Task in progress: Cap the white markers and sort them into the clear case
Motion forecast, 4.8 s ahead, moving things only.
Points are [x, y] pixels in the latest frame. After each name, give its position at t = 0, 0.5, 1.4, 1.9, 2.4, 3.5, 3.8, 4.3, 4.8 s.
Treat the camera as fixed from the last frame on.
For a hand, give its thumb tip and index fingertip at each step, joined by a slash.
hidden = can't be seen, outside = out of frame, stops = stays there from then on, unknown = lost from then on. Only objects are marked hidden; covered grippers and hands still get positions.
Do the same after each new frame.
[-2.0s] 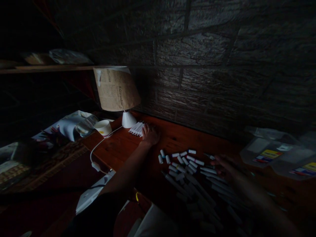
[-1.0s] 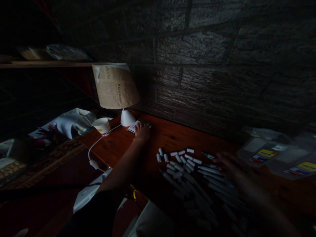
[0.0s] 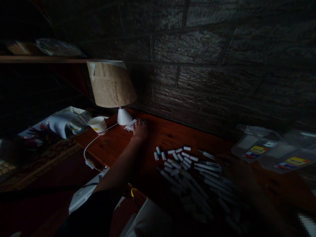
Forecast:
white marker: [207, 155] [207, 155] [216, 146] [190, 145] [150, 127] [142, 131] [142, 131] hidden hidden
left hand: [144, 128]/[145, 122] [147, 127]/[145, 122] [179, 134]/[179, 134] [190, 140]/[189, 143] [155, 127]/[152, 129] [163, 131]/[152, 125] [162, 131]/[152, 124] unknown
right hand: [217, 158]/[214, 158] [215, 158]/[214, 158] [219, 147]/[216, 147] [198, 149]/[195, 148] [210, 159]/[208, 159] unknown

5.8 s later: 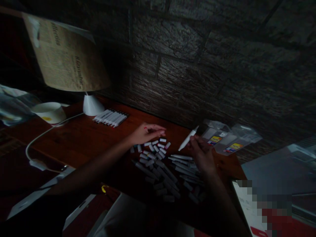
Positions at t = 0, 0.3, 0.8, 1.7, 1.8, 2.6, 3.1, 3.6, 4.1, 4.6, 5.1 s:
white marker: [188, 139] [170, 141] [136, 119] [125, 117] [125, 117] [127, 121] [127, 121] hidden hidden hidden hidden
white marker: [182, 157] [182, 157] [182, 157] [184, 151] [184, 149] [183, 149] [157, 114] [142, 117] [130, 120] [129, 118] [128, 120]
white marker: [180, 161] [180, 161] [180, 161] [180, 161] [180, 161] [180, 161] [180, 161] [178, 159] [178, 156] [188, 145] [186, 143]
left hand: [163, 132]/[166, 129] [168, 143]/[172, 138] [139, 121]/[137, 122] [126, 118]/[121, 118] [126, 117]/[122, 118] [168, 146]/[175, 140] [151, 121]/[151, 118] unknown
right hand: [192, 137]/[189, 136] [173, 142]/[170, 140] [184, 152]/[181, 151] [185, 148]/[181, 151] [185, 147]/[181, 149] [181, 143]/[173, 144] [183, 148]/[180, 148] [178, 158]/[176, 158] [179, 156]/[177, 158] [186, 144]/[183, 142] [187, 141]/[184, 140]

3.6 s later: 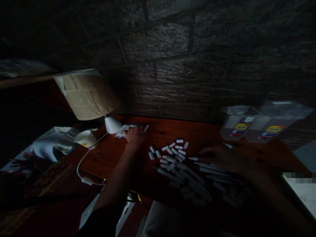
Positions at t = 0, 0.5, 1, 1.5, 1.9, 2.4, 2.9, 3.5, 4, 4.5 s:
white marker: [153, 124] [144, 129] [143, 128] [142, 130] [141, 131] [141, 131] [141, 131] hidden hidden hidden
white marker: [198, 159] [198, 155] [205, 142] [201, 140] [191, 142] [186, 143] [180, 140] [147, 128] [144, 129] [140, 133]
white marker: hidden hidden hidden hidden [238, 160] [238, 160] [238, 160] [229, 159] [229, 156] [208, 134]
right hand: [199, 157]/[198, 158] [200, 155]/[199, 157] [204, 141]/[201, 139] [204, 138]/[201, 137] [192, 142]/[188, 141] [190, 149]/[186, 142] [186, 151]/[177, 144] [220, 152]/[218, 152] [223, 151]/[220, 150] [210, 138]/[210, 132]

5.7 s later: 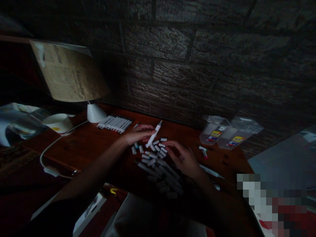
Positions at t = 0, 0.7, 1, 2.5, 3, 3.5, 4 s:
white marker: [154, 134] [133, 126] [132, 125] [123, 129] hidden hidden hidden
white marker: hidden hidden hidden [154, 146] [139, 122] [135, 123] [135, 126]
left hand: [156, 132]/[155, 132] [136, 128]/[133, 128] [135, 127]/[131, 126] [162, 143]/[168, 139] [142, 124]/[142, 122] [137, 127]/[135, 125] [136, 127]/[135, 126]
right hand: [168, 151]/[163, 146] [166, 166]/[166, 168] [168, 164]/[168, 166] [165, 153]/[158, 147] [189, 143]/[188, 142] [196, 163]/[194, 161] [198, 167]/[196, 165]

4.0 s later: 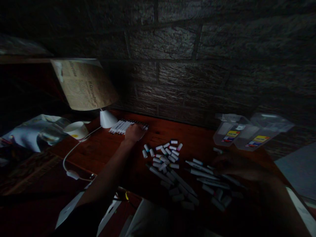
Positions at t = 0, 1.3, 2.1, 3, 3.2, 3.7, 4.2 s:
white marker: [231, 179] [179, 141] [158, 132] [147, 128] [145, 127] [147, 128] [146, 132]
white marker: [199, 167] [199, 167] [199, 167] [199, 166] [200, 160] [193, 158] [182, 150]
left hand: [145, 130]/[144, 129] [173, 138]/[177, 142] [160, 130]/[159, 129] [148, 131]/[146, 130] [151, 127]/[150, 126] [148, 129]/[147, 129] [175, 141]/[177, 135]
right hand: [214, 170]/[212, 168] [185, 153]/[180, 149] [198, 149]/[196, 149] [206, 167]/[207, 170] [206, 163]/[205, 164] [198, 159]/[195, 159] [193, 154]/[191, 150]

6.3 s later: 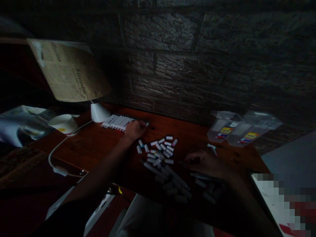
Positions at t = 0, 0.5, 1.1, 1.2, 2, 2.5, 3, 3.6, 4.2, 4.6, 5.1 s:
white marker: [195, 160] [194, 152] [180, 143] [175, 142] [151, 127] [148, 126] [148, 126] [146, 127] [144, 128] hidden hidden
white marker: hidden hidden hidden hidden hidden hidden [186, 155] [181, 143] [176, 134] [154, 127] [151, 127]
left hand: [145, 126]/[144, 127] [152, 128]/[154, 127] [160, 129]/[162, 128] [166, 135]/[169, 135] [152, 127]/[151, 126] [149, 130]/[148, 124] [149, 127]/[147, 126] [156, 125]/[156, 125] [169, 138]/[170, 135] [154, 128]/[152, 128] [149, 131]/[149, 131]
right hand: [185, 164]/[184, 166] [197, 137]/[194, 141] [192, 139]/[190, 139] [188, 140]/[185, 139] [170, 169]/[172, 170] [171, 170]/[171, 170] [184, 148]/[181, 146] [187, 141]/[186, 142] [180, 140]/[178, 137] [159, 174]/[152, 174] [162, 173]/[158, 172]

